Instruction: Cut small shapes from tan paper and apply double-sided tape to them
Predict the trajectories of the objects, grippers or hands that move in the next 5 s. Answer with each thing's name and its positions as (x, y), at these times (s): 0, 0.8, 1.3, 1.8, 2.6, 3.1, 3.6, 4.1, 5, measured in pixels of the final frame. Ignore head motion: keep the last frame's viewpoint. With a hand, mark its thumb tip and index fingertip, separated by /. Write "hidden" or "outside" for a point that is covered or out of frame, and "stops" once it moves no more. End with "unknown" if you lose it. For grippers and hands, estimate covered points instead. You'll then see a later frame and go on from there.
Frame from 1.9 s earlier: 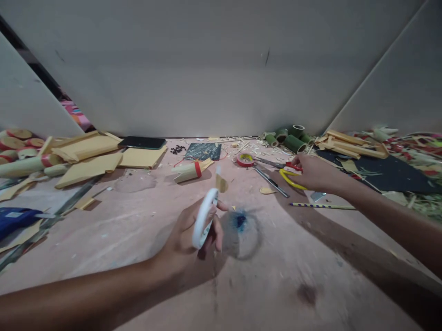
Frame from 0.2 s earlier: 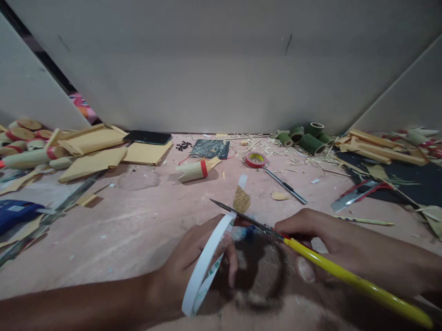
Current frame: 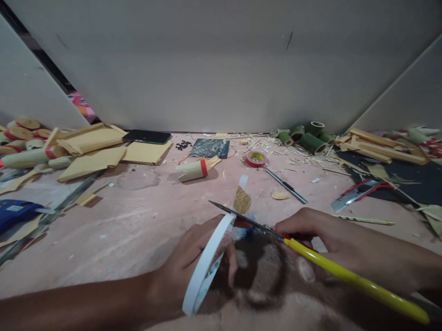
white double-sided tape roll: (206, 264) (205, 260) (197, 270) (162, 209) (175, 210) (200, 221) (200, 240) (176, 201) (176, 194)
scissors with red and yellow handles: (287, 240) (284, 236) (277, 228) (265, 245) (280, 210) (298, 172) (302, 179) stops
small tan paper shape with tape: (242, 200) (241, 197) (229, 195) (222, 216) (199, 195) (214, 215) (210, 212) (206, 210) (210, 213)
left hand: (231, 231)/(234, 276) (228, 229)/(233, 267) (222, 227)/(229, 248) (198, 197)/(186, 204) (198, 199)/(194, 198) (191, 217)/(196, 224) (202, 233)/(203, 225) (167, 206)/(169, 217) (177, 208)/(181, 210)
right hand: (279, 271)/(284, 279) (276, 268)/(281, 274) (268, 247)/(293, 256) (274, 255)/(282, 253) (281, 218)/(288, 210) (298, 177)/(310, 172) (294, 179)/(301, 179) (220, 216)/(219, 202) (216, 207)/(217, 211)

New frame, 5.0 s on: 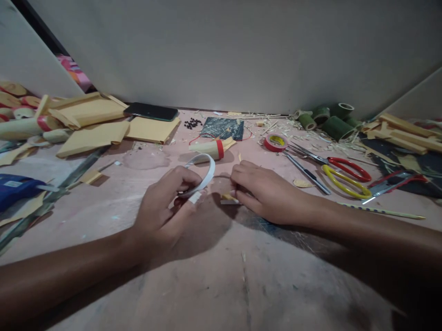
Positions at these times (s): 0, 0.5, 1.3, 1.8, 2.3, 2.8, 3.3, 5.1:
white double-sided tape roll: (195, 176) (201, 180) (173, 147) (212, 189) (215, 200) (204, 204) hidden (184, 224)
small tan paper shape with tape: (229, 198) (236, 196) (227, 211) (223, 220) stops
left hand: (197, 191)/(202, 194) (208, 201)/(211, 183) (191, 166)/(195, 148) (203, 219)/(233, 210) (204, 228)/(235, 220) (194, 203)/(215, 205) (195, 237)/(208, 245) (170, 249)/(194, 253)
right hand: (235, 191)/(236, 197) (243, 188)/(250, 197) (235, 205)/(239, 209) (234, 196)/(234, 189) (231, 199)/(239, 203) (235, 193)/(240, 193) (238, 202)/(230, 206) (229, 207)/(243, 215)

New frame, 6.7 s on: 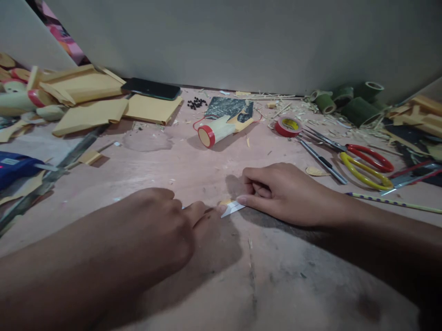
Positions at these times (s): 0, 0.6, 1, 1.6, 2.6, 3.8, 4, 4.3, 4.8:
white double-sided tape roll: hidden (186, 210) hidden hidden hidden (235, 210) (257, 214) (293, 221) (245, 198)
small tan paper shape with tape: (229, 205) (229, 205) (229, 205) (229, 205) (229, 205) (278, 204) (306, 209) (334, 209) (265, 149)
left hand: (170, 243)/(194, 233) (174, 244)/(202, 235) (172, 242)/(197, 238) (175, 235)/(203, 231) (179, 229)/(208, 227) (237, 236)/(267, 228) (252, 222)/(287, 216) (285, 217)/(324, 218) (285, 188)/(274, 197)
right hand: (240, 198)/(254, 197) (239, 200)/(253, 197) (239, 199)/(253, 196) (239, 198)/(251, 196) (238, 202)/(252, 197) (275, 210)/(286, 218) (324, 222)/(333, 227) (362, 200)/(361, 217) (360, 155)/(374, 159)

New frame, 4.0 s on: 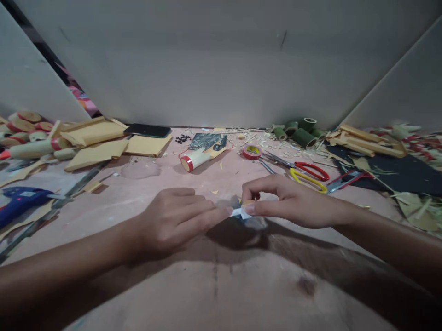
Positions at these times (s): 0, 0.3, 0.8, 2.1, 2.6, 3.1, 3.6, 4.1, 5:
white double-sided tape roll: (207, 212) (228, 214) (205, 205) (204, 251) (202, 250) (197, 243) (167, 220) (166, 212) (175, 241)
scissors with red and yellow handles: (295, 170) (295, 170) (295, 167) (287, 219) (284, 215) (281, 212) (273, 215) (269, 206) (298, 165)
small tan paper shape with tape: (242, 208) (260, 207) (219, 171) (238, 189) (236, 185) (227, 187) (223, 197) (213, 189) (204, 207)
left hand: (209, 221)/(228, 212) (226, 213)/(243, 209) (226, 195)/(230, 204) (223, 219)/(223, 259) (221, 218)/(230, 237) (211, 206)/(222, 218) (212, 180)/(202, 190) (209, 182)/(199, 193) (191, 220)/(207, 211)
right hand: (241, 211)/(256, 217) (270, 198)/(281, 211) (299, 170)/(309, 172) (280, 230)/(284, 237) unknown

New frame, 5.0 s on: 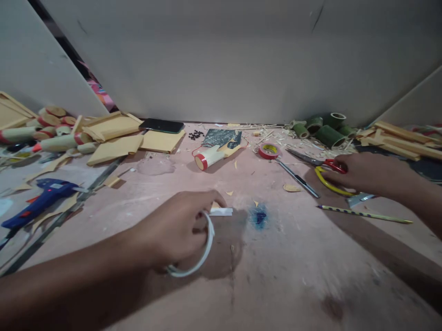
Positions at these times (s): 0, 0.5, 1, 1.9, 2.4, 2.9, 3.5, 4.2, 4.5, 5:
white double-sided tape roll: (191, 244) (212, 220) (195, 199) (191, 195) stops
left hand: (207, 223)/(223, 214) (215, 197)/(212, 213) (210, 215)/(202, 222) (198, 204)/(193, 215) (198, 207)/(194, 216) (200, 206)/(197, 216) (197, 206)/(196, 217) (198, 208)/(199, 217) stops
right hand: (322, 169)/(340, 175) (227, 223)/(229, 213) (209, 204)/(208, 204) (222, 201)/(232, 208) (224, 204)/(232, 209) (227, 205)/(231, 211) (228, 205)/(231, 211) (228, 206)/(232, 212) stops

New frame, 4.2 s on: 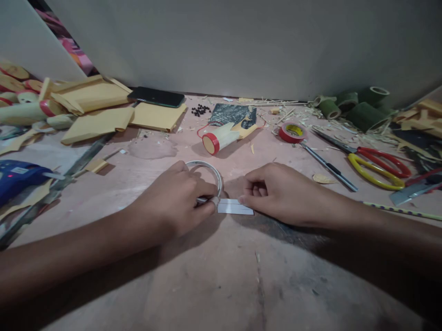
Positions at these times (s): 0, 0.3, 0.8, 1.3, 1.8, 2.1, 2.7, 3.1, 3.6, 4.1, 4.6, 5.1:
white double-sided tape roll: (202, 183) (203, 183) (204, 182) (205, 182) (205, 180) (204, 179) (200, 174) stops
left hand: (210, 200)/(210, 211) (209, 201)/(212, 211) (212, 201)/(213, 209) (213, 199)/(205, 210) (214, 196)/(206, 208) (215, 193)/(208, 205) (217, 194)/(201, 201) (216, 190)/(213, 195) (212, 190)/(207, 197) (213, 192)/(205, 199) (217, 195)/(202, 200) (215, 198)/(202, 201)
right hand: (247, 199)/(252, 207) (249, 200)/(254, 207) (250, 202)/(255, 206) (239, 196)/(241, 204) (236, 194)/(245, 202) (235, 192)/(244, 206) (235, 185)/(248, 195) (238, 192)/(251, 203) (239, 195)/(251, 206) (239, 196)/(251, 207) (238, 195)/(250, 207) (239, 196)/(255, 208)

